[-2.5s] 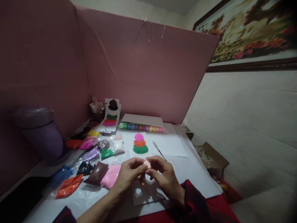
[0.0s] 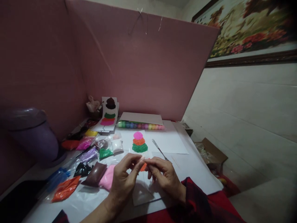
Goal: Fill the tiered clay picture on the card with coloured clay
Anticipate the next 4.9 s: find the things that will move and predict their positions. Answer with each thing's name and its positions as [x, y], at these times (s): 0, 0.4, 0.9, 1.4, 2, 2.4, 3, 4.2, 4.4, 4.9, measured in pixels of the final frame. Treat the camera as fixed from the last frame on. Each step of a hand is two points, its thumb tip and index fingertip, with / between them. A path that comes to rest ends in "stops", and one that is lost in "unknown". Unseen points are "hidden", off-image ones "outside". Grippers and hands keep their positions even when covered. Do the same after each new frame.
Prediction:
small piece of pale pink clay: [142, 159] [140, 157] [145, 160] [142, 157] [148, 162] [150, 169] [151, 168] [153, 163] [150, 165] [157, 161]
left hand: [143, 163]/[144, 160] [140, 162]/[143, 156] [142, 166]/[148, 160] [139, 162]/[145, 156] [148, 163]/[145, 163] [148, 169]/[145, 166] [149, 169]/[146, 169] [150, 164]/[148, 172] stops
right hand: [150, 166]/[143, 164] [149, 166]/[144, 163] [155, 162]/[145, 156] [158, 157]/[149, 151] [149, 164]/[149, 162] [151, 174]/[150, 169] [153, 169]/[150, 166] [154, 166]/[152, 161] [153, 167]/[151, 163] [156, 165]/[154, 159]

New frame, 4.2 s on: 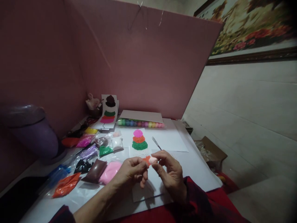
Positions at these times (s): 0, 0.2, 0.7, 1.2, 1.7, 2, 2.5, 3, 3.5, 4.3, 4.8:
small piece of pale pink clay: [153, 160] [150, 162] [156, 158] [147, 163] [147, 163] [148, 164] [147, 163] [148, 164] [147, 155] [147, 154] [147, 162]
left hand: [149, 161]/[147, 169] [149, 161]/[146, 170] [149, 161]/[145, 168] [146, 158]/[147, 165] [146, 159]/[145, 167] [148, 161]/[145, 166] [145, 159]/[146, 163] [149, 162]/[148, 164] [145, 157]/[144, 152] [140, 153]/[139, 150] [148, 159]/[146, 162]
right hand: [153, 163]/[152, 158] [152, 164]/[150, 161] [155, 162]/[153, 156] [147, 168]/[146, 155] [148, 167]/[145, 158] [148, 167]/[145, 165] [147, 169]/[147, 160] [148, 167]/[147, 166] [152, 153]/[150, 152] [152, 155]/[152, 154] [147, 166]/[145, 161]

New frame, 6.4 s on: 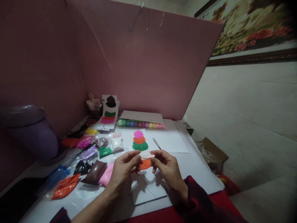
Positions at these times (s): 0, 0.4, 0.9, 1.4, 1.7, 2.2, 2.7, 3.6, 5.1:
small piece of pale pink clay: [147, 157] [147, 161] [147, 163] [148, 164] [147, 157] [146, 161] [145, 165] [147, 162] [149, 156]
left hand: [141, 155]/[140, 153] [145, 158]/[142, 155] [148, 159]/[149, 163] [150, 162]/[148, 166] [142, 154]/[141, 155] [148, 162]/[148, 157] [145, 158]/[148, 164] [147, 160]/[144, 163] [144, 157]/[143, 159]
right hand: [151, 157]/[151, 154] [148, 162]/[149, 161] [149, 166]/[145, 163] [148, 167]/[145, 165] [151, 157]/[152, 158] [147, 168]/[145, 160] [148, 167]/[146, 168] [148, 164]/[150, 165] [153, 156]/[154, 157]

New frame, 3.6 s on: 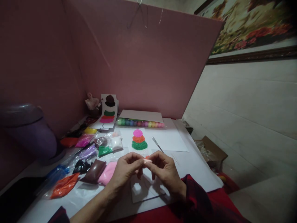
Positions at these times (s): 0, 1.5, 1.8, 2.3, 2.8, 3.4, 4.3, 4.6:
small piece of pale pink clay: [146, 161] [147, 155] [146, 154] [148, 159] [145, 157] [145, 160] [145, 155] [146, 161]
left hand: [145, 159]/[143, 161] [143, 155]/[142, 158] [145, 159]/[144, 151] [148, 161]/[150, 159] [142, 155]/[140, 153] [148, 161]/[148, 160] [141, 155]/[140, 149] [147, 160]/[147, 162]
right hand: [146, 162]/[149, 163] [152, 154]/[153, 155] [151, 153]/[150, 153] [147, 160]/[148, 161] [149, 158]/[149, 157] [147, 165]/[144, 155] [148, 158]/[148, 152] [146, 165]/[143, 160]

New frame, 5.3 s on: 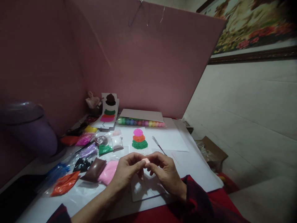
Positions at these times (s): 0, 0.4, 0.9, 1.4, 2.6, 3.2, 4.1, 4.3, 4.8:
small piece of pale pink clay: [146, 161] [145, 154] [145, 160] [145, 154] [147, 160] [147, 154] [146, 158] [146, 159] [146, 162]
left hand: [148, 160]/[147, 161] [139, 152]/[138, 149] [147, 159]/[147, 160] [139, 152]/[138, 150] [147, 160]/[146, 159] [142, 155]/[141, 150] [147, 158]/[146, 156] [147, 158]/[147, 158] [148, 160]/[147, 162]
right hand: [147, 163]/[146, 162] [151, 153]/[153, 154] [146, 163]/[145, 160] [150, 155]/[151, 153] [147, 161]/[147, 161] [149, 156]/[151, 153] [147, 162]/[146, 160] [149, 161]/[146, 161] [147, 165]/[146, 163]

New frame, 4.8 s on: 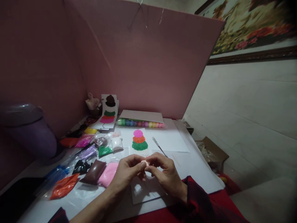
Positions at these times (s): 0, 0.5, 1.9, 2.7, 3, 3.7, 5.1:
small piece of pale pink clay: [146, 164] [145, 157] [148, 163] [146, 155] [147, 159] [146, 162] [144, 156]
left hand: [148, 161]/[147, 163] [140, 153]/[138, 153] [148, 160]/[147, 163] [139, 153]/[138, 152] [146, 160]/[145, 154] [148, 162]/[147, 164] [138, 153]/[137, 151]
right hand: [147, 166]/[146, 165] [150, 157]/[152, 158] [148, 166]/[146, 161] [152, 153]/[154, 155] [150, 156]/[151, 157] [147, 163]/[146, 164] [150, 156]/[151, 157]

